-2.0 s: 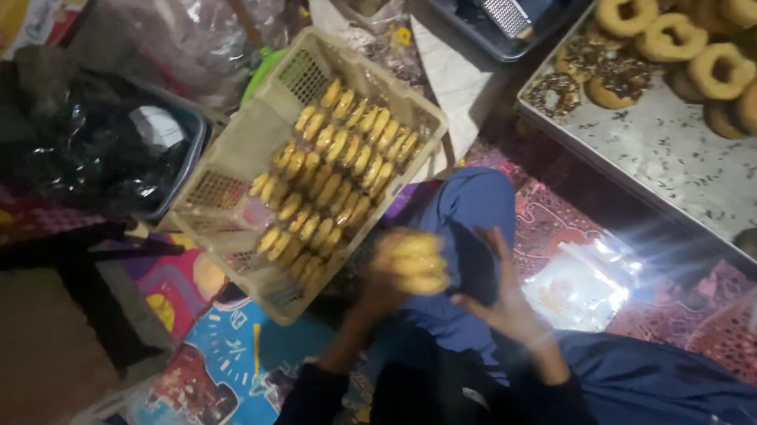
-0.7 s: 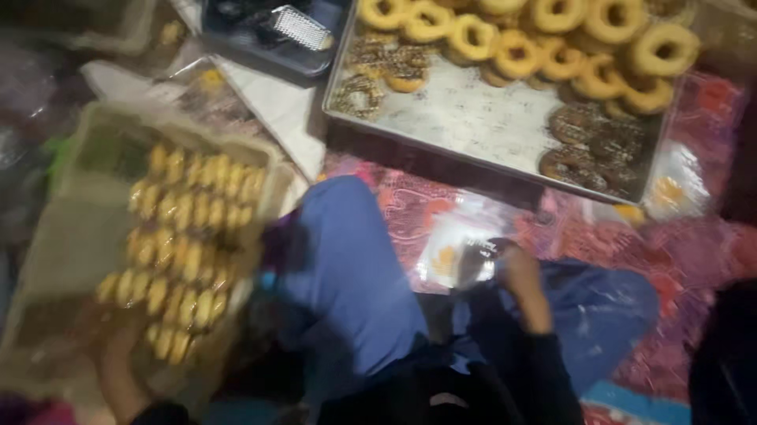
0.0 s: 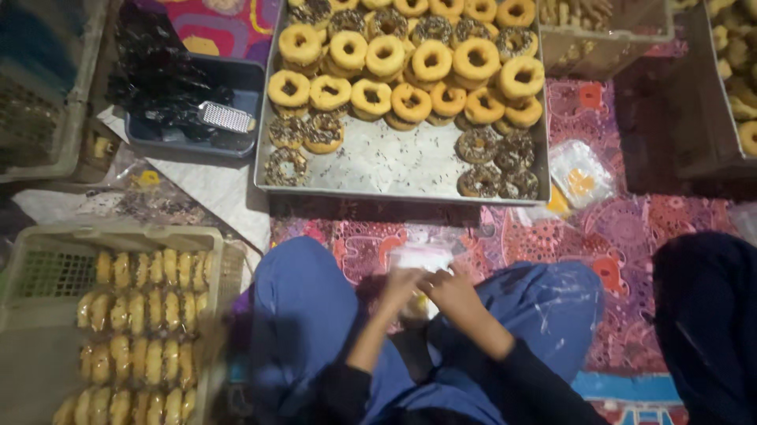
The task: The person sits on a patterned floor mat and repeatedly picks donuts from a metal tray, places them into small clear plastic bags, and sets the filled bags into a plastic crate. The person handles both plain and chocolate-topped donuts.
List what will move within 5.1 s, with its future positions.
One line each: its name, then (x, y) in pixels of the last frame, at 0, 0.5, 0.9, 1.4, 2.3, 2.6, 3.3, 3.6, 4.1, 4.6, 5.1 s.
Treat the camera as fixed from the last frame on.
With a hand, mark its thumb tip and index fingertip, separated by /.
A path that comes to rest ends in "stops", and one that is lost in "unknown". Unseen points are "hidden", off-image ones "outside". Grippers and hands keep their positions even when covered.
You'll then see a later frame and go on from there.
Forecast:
chocolate sprinkle donut: (323, 132) (323, 132) (334, 132) (361, 231) (458, 300) (416, 322) (358, 299) (336, 293) (373, 242) stops
clear bag with yellow logo: (416, 295) (324, 227) (305, 232) (357, 230) (453, 303) (415, 322) (358, 295) (336, 294) (373, 242) stops
clear bag with yellow logo: hidden hidden hidden hidden hidden hidden hidden hidden (414, 288) (398, 233) (262, 263)
left hand: (440, 284)/(435, 262) (288, 223)/(299, 215) (273, 224)/(287, 212) (347, 238)/(327, 208) (454, 317)/(440, 316) (396, 303)/(389, 298) (340, 254)/(341, 260) (320, 294)/(313, 296) (373, 245)/(359, 229) (361, 259)/(357, 228) (234, 261)/(249, 247)
right hand: (433, 293)/(423, 284) (338, 175)/(344, 175) (335, 145)/(348, 116) (387, 271)/(387, 235) (471, 343)/(469, 333) (538, 239)/(549, 226) (377, 267)/(379, 272) (357, 293)/(361, 299) (410, 272)/(411, 272) (381, 282)/(379, 241) (307, 160)/(283, 138)

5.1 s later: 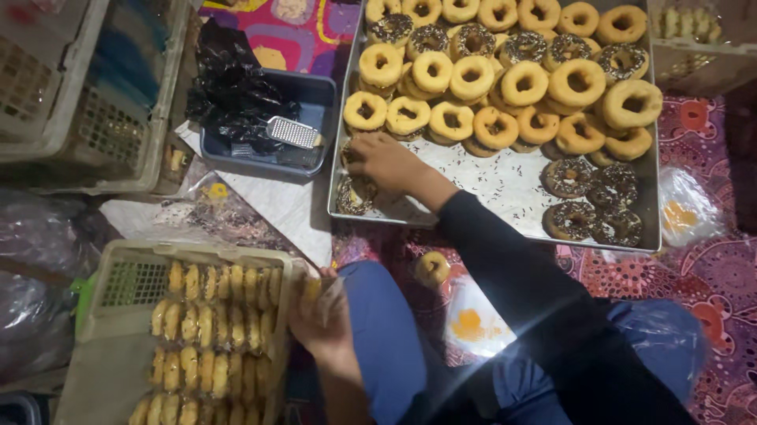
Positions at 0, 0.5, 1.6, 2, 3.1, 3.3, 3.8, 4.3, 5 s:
chocolate sprinkle donut: (357, 191) (455, 319) (580, 400) outside (435, 263) stops
chocolate sprinkle donut: (352, 152) (352, 152) (352, 152) (352, 152) (352, 152) (352, 152) (352, 152) (422, 237) (479, 356)
clear bag with yellow logo: (319, 295) (399, 289) (551, 383) outside (435, 263) stops
clear bag with yellow logo: hidden hidden hidden hidden (464, 322) (472, 331) (312, 275) (350, 267) (474, 354)
left hand: (292, 290)/(308, 276) (377, 282)/(396, 255) outside outside (435, 272)/(425, 252) (482, 303)/(480, 297) (291, 266)/(302, 255) (316, 264)/(336, 249) (455, 318)/(443, 287)
right hand: (373, 189)/(350, 166) (464, 349)/(476, 305) outside (694, 310)/(705, 307) (464, 303)/(463, 302) (479, 327)/(476, 317) (363, 196)/(388, 190) (427, 237)/(438, 215) (513, 366)/(509, 355)

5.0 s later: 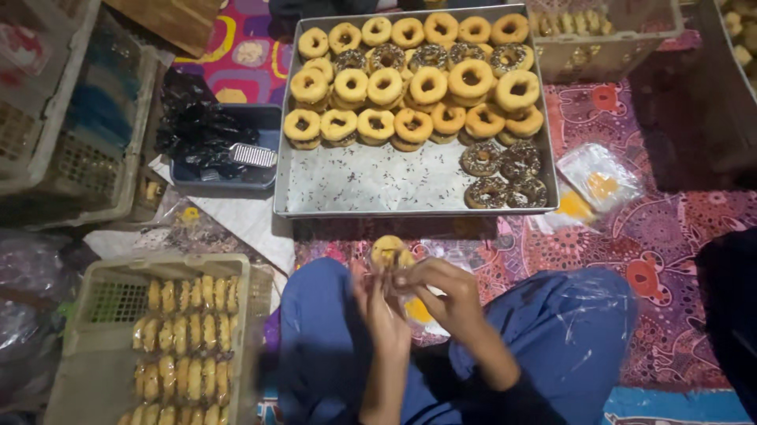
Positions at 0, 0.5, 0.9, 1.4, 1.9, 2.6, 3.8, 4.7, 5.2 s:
chocolate sprinkle donut: (388, 287) (442, 289) (440, 306) (379, 306) (364, 291) (387, 246) stops
chocolate sprinkle donut: (481, 159) (481, 159) (481, 159) (481, 159) (481, 159) (481, 159) (481, 159) (477, 149) (421, 269)
clear bag with yellow logo: (386, 287) (441, 292) (439, 306) (379, 303) (364, 291) (387, 246) stops
clear bag with yellow logo: hidden hidden hidden hidden (431, 290) (416, 284) (441, 278) (346, 258) (379, 253)
left hand: (377, 267)/(370, 247) (444, 323)/(442, 314) (443, 336)/(447, 321) (360, 259)/(360, 260) (344, 291)/(342, 293) (406, 246)/(434, 260) (472, 317)/(477, 303) (325, 258)/(345, 243) (354, 257)/(376, 235)
right hand: (407, 284)/(401, 275) (492, 298)/(472, 298) (456, 338)/(462, 325) (399, 305)/(398, 268) (431, 257)/(435, 254) (433, 299)/(432, 293) (449, 313)/(440, 288) (481, 169)/(488, 133) (430, 293)/(444, 251)

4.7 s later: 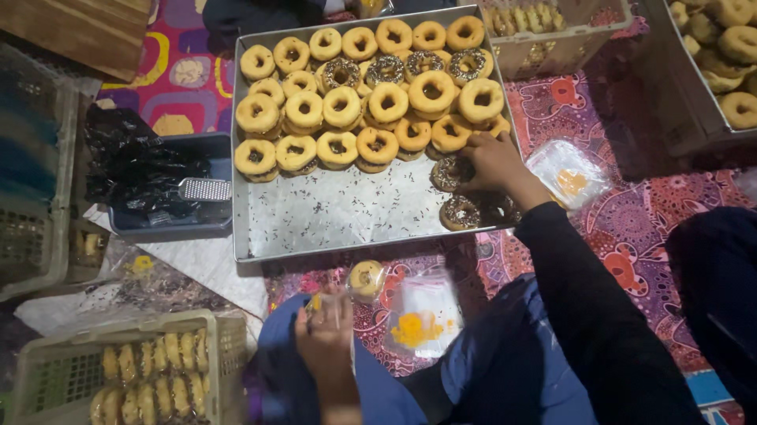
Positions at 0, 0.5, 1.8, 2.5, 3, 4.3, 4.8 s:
chocolate sprinkle donut: (452, 172) (411, 324) (447, 391) (366, 396) (338, 365) (375, 289) (375, 289)
clear bag with yellow logo: (325, 309) (362, 300) (447, 392) (366, 396) (338, 365) (374, 292) (374, 292)
clear bag with yellow logo: hidden hidden hidden hidden hidden (331, 322) (329, 307)
left hand: (301, 306)/(322, 286) (333, 304)/(355, 277) (441, 403)/(436, 410) (340, 352)/(341, 342) (319, 375)/(317, 377) (305, 304)/(313, 302) (297, 299)/(312, 286)
right hand: (458, 193)/(461, 155) (423, 352)/(433, 302) outside/(450, 411) (506, 307)/(515, 299) (380, 355)/(380, 364) (425, 320)/(403, 301) (465, 230)/(463, 199)

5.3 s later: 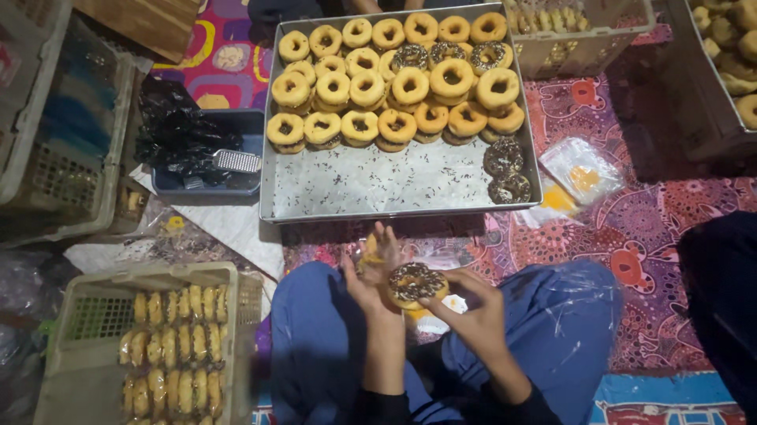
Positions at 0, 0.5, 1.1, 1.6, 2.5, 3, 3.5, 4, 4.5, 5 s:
chocolate sprinkle donut: (386, 247) (386, 247) (386, 247) (386, 247) (386, 247) (373, 260) (361, 318) (197, 292) (208, 306) (208, 306)
chocolate sprinkle donut: (416, 284) (363, 249) (450, 316) (426, 312) (343, 346) (376, 256) (367, 308) (199, 287) (208, 300) (208, 300)
clear bag with yellow logo: (385, 249) (385, 249) (385, 249) (385, 249) (385, 249) (373, 260) (361, 318) (197, 292) (208, 306) (208, 306)
clear bag with yellow logo: (374, 256) (363, 249) (445, 312) (425, 312) (343, 347) (374, 256) (368, 308) (199, 287) (208, 300) (208, 300)
clear bag with yellow logo: hidden hidden hidden hidden hidden hidden hidden hidden (421, 307) (417, 264)
left hand: (344, 259)/(361, 237) (367, 253)/(353, 219) (431, 319)/(422, 312) (415, 345)/(419, 336) (320, 352)/(317, 356) (348, 291)/(339, 283) (379, 325)/(346, 280) (211, 288)/(171, 286) (385, 288)/(361, 268) (397, 258)/(407, 255)
right hand: (425, 300)/(436, 276) (401, 277)/(393, 257) (470, 305)/(460, 297) (466, 325)/(462, 314) (372, 368)/(383, 326) (381, 276)/(371, 238) (370, 325)/(368, 292) (424, 261)/(422, 252) (429, 301)/(425, 297) (433, 304)/(430, 273)

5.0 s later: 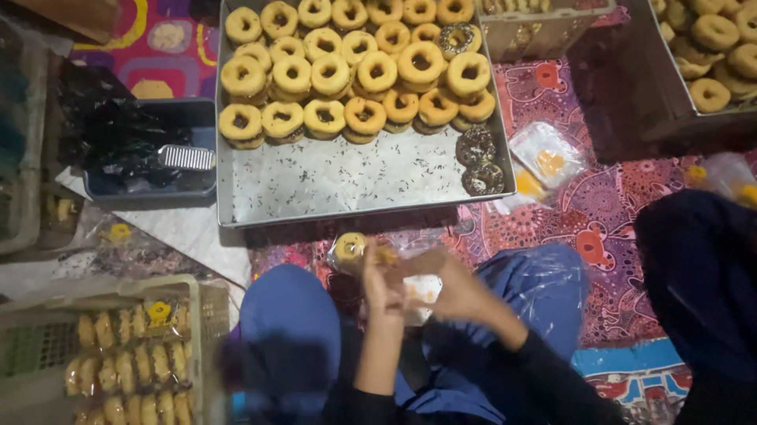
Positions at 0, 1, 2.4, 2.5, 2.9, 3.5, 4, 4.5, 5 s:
chocolate sprinkle donut: (483, 179) (390, 282) (389, 328) (365, 340) (312, 345) (303, 308) (324, 278) (316, 286) (143, 359)
clear bag with yellow logo: (390, 255) (345, 263) (394, 333) (368, 345) (313, 343) (301, 307) (321, 276) (313, 286) (142, 359)
left hand: (369, 249)/(378, 245) (325, 251)/(328, 238) (391, 357)/(401, 351) (349, 328)/(347, 329) (287, 313)/(289, 308) (284, 314)/(279, 320) (317, 303)/(301, 293) (339, 342)/(279, 306) (181, 352)/(116, 361)
right hand: (410, 296)/(404, 264) (392, 302)/(428, 220) (472, 297)/(456, 286) (501, 266)/(501, 244) (392, 280)/(395, 276) (334, 305)/(332, 310) (324, 292)/(314, 261) (319, 309)/(311, 253) (331, 274)/(331, 236)

